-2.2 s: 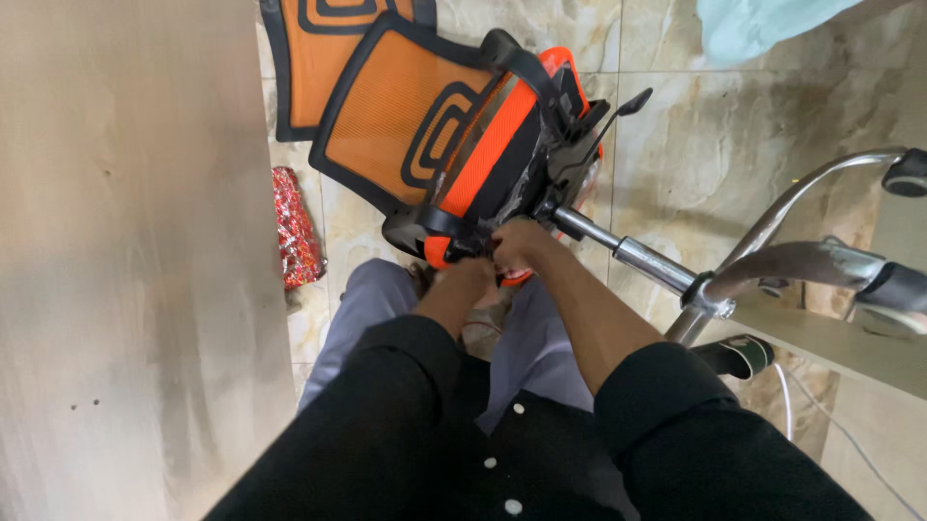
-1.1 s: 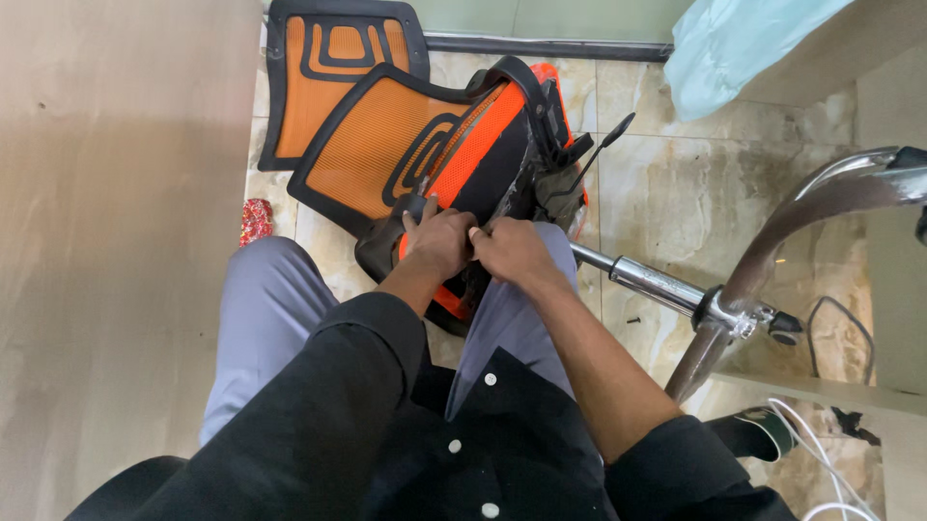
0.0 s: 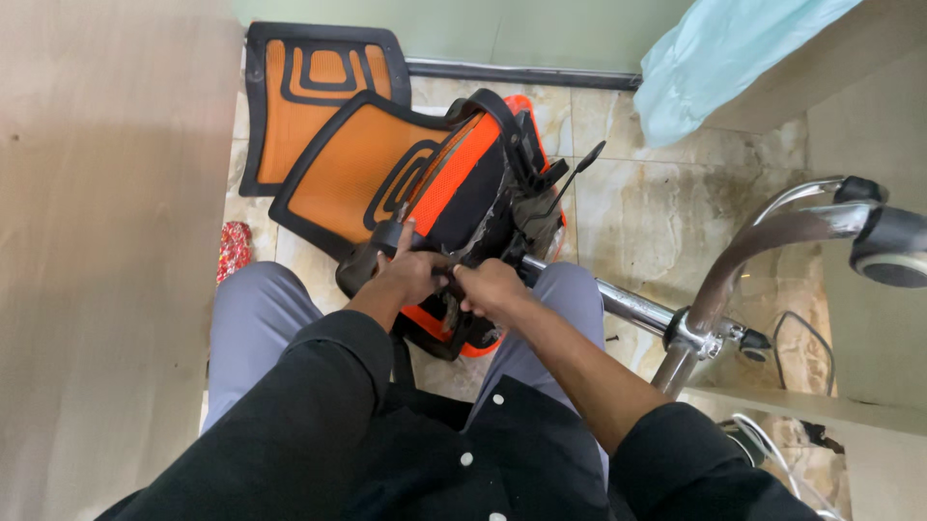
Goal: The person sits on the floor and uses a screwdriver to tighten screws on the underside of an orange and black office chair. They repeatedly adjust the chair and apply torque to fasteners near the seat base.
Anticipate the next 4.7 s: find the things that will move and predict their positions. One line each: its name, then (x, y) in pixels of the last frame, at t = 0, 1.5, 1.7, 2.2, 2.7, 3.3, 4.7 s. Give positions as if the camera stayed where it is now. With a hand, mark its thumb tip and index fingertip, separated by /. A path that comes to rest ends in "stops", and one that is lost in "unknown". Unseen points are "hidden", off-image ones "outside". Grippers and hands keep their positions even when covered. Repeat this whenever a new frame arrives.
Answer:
dark-handled screwdriver: (450, 275) (442, 266) (438, 262) (445, 257) (457, 261) stops
orange and black office chair: (466, 205) (439, 212) stops
left hand: (446, 283)/(456, 264) (410, 293)/(445, 260) (398, 300)/(436, 258) (407, 291)/(442, 253) (421, 294)/(451, 274) (437, 294)/(459, 263) (460, 288)/(465, 261)
right hand: (449, 277)/(471, 284) (448, 283)/(459, 268) (444, 277)/(459, 262) (445, 269)/(463, 265) (451, 273)/(461, 270) (457, 270)/(465, 280) (461, 275)/(465, 269)

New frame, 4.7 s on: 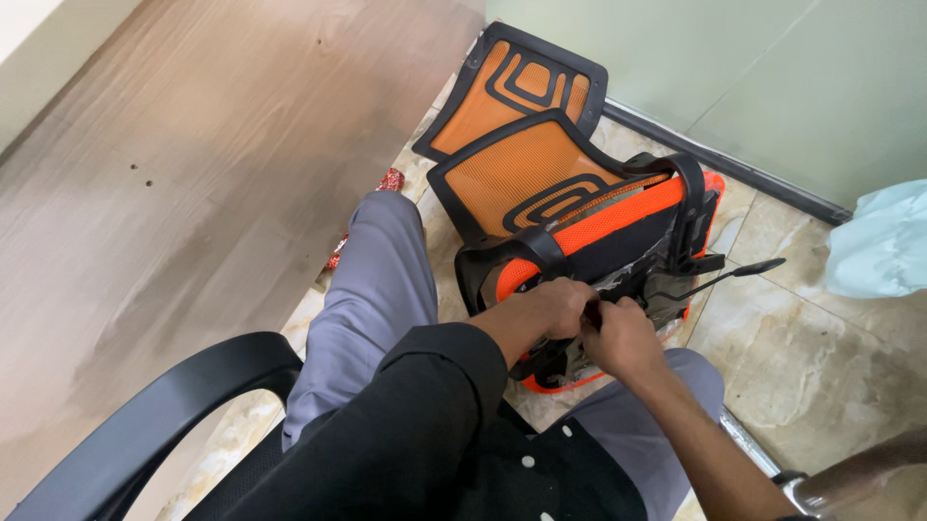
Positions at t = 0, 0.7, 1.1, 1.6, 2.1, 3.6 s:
dark-handled screwdriver: (592, 310) (590, 306) (584, 306) (583, 305) (582, 306) (565, 306)
left hand: (578, 330)/(592, 309) (583, 329)/(594, 305) (571, 322)/(589, 302) (567, 322)/(586, 305) (564, 325)/(585, 308) (557, 318)/(575, 305)
right hand: (589, 319)/(593, 315) (589, 309)/(587, 324) (584, 322)/(590, 314) (579, 320)/(591, 311) (571, 322)/(581, 314) (566, 314)/(572, 329)

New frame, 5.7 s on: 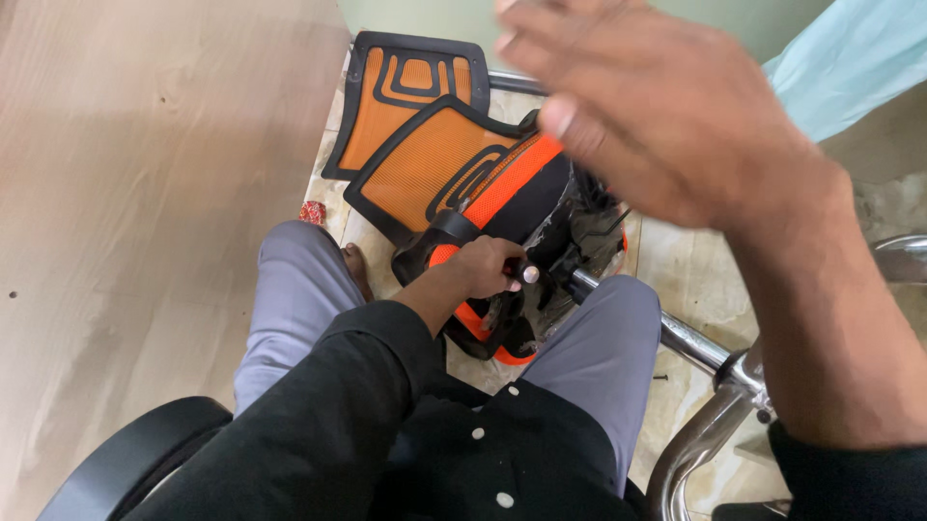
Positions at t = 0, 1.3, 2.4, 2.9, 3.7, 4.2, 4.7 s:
dark-handled screwdriver: (521, 271) (511, 281) (514, 286) (509, 288) (520, 287) (513, 281) (510, 280)
left hand: (515, 290)/(521, 262) (510, 300)/(519, 279) (500, 302)/(508, 273) (503, 302)/(505, 281) (513, 300)/(513, 276) (514, 297)/(512, 271) (509, 293)/(510, 275)
right hand: (521, 96)/(489, 28) (510, 281)/(522, 306) (518, 279)/(529, 312) (511, 287)/(516, 312) (517, 297)/(535, 295) (518, 304)/(521, 278) (509, 292)/(524, 289)

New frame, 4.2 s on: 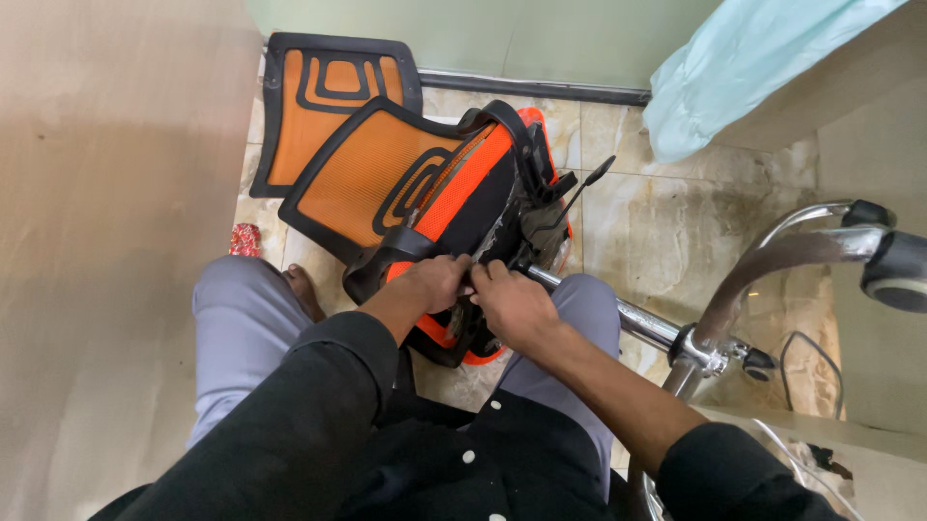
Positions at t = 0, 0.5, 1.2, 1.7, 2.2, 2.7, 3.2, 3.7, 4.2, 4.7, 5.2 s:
right hand: (477, 299)/(477, 273) (467, 288)/(481, 282) (468, 288)/(482, 272) (457, 285)/(480, 273) (470, 290)/(473, 270) (468, 281)/(480, 271) (482, 288)/(477, 269) (480, 280)/(474, 266) (486, 277)/(476, 267) (480, 281)/(479, 269) (463, 279)/(469, 260)

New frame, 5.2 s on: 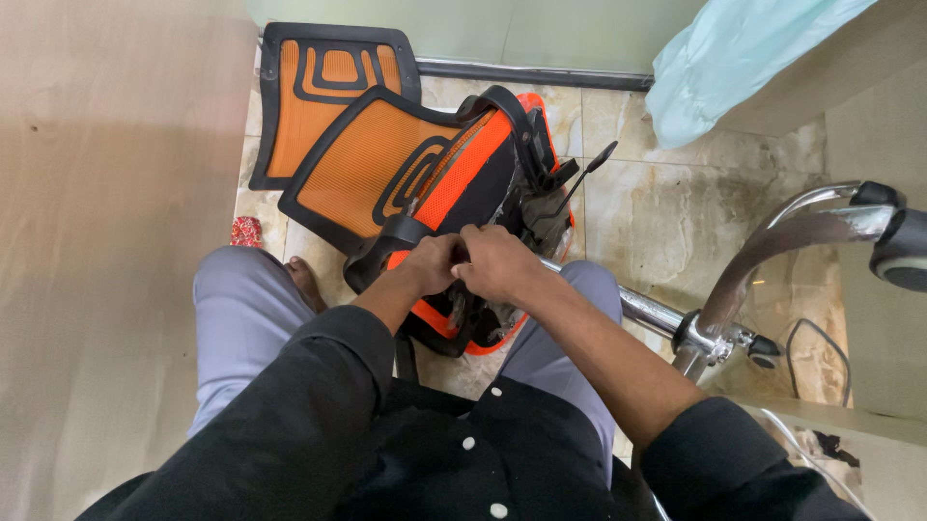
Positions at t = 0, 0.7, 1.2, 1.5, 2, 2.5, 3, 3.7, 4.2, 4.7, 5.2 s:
dark-handled screwdriver: (459, 252) (452, 248) (448, 246) (437, 241) (447, 227) (455, 220) (453, 219) (455, 225) (460, 221) stops
left hand: (464, 268)/(466, 250) (464, 260)/(463, 244) (458, 258)/(455, 241) (450, 260)/(454, 243) (447, 251)/(445, 233) (456, 242)/(453, 236) (459, 242)/(452, 236) (462, 237)/(457, 227) (464, 236)/(465, 228) (466, 239)/(467, 223) (465, 239)/(465, 233)
right hand: (456, 265)/(462, 245) (458, 259)/(457, 241) (458, 257)/(452, 235) (440, 241)/(456, 232) (441, 232)/(461, 222) (448, 222)/(469, 218) (447, 223)/(466, 216) (456, 230)/(458, 216) (459, 221)/(469, 215) (459, 231)/(470, 219) (458, 222)/(481, 225)

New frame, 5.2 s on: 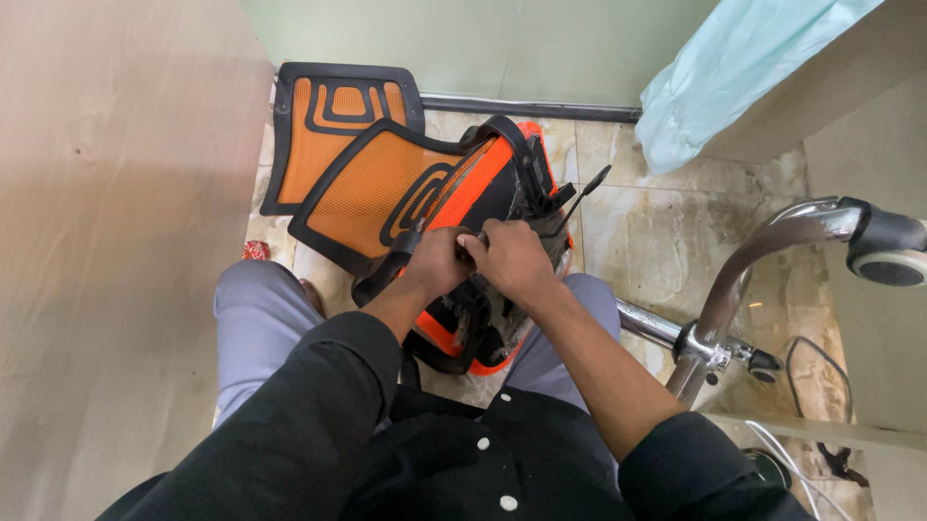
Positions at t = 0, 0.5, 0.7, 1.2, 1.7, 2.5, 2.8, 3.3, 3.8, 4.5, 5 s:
right hand: (465, 242)/(487, 245) (467, 246)/(483, 245) (468, 256)/(467, 238) (471, 250)/(470, 232) (469, 254)/(474, 236) (477, 273)/(499, 261) (700, 377)/(727, 389) (742, 453)/(772, 420) (725, 479)/(766, 422) (557, 388)/(563, 346) (472, 274)/(470, 252)

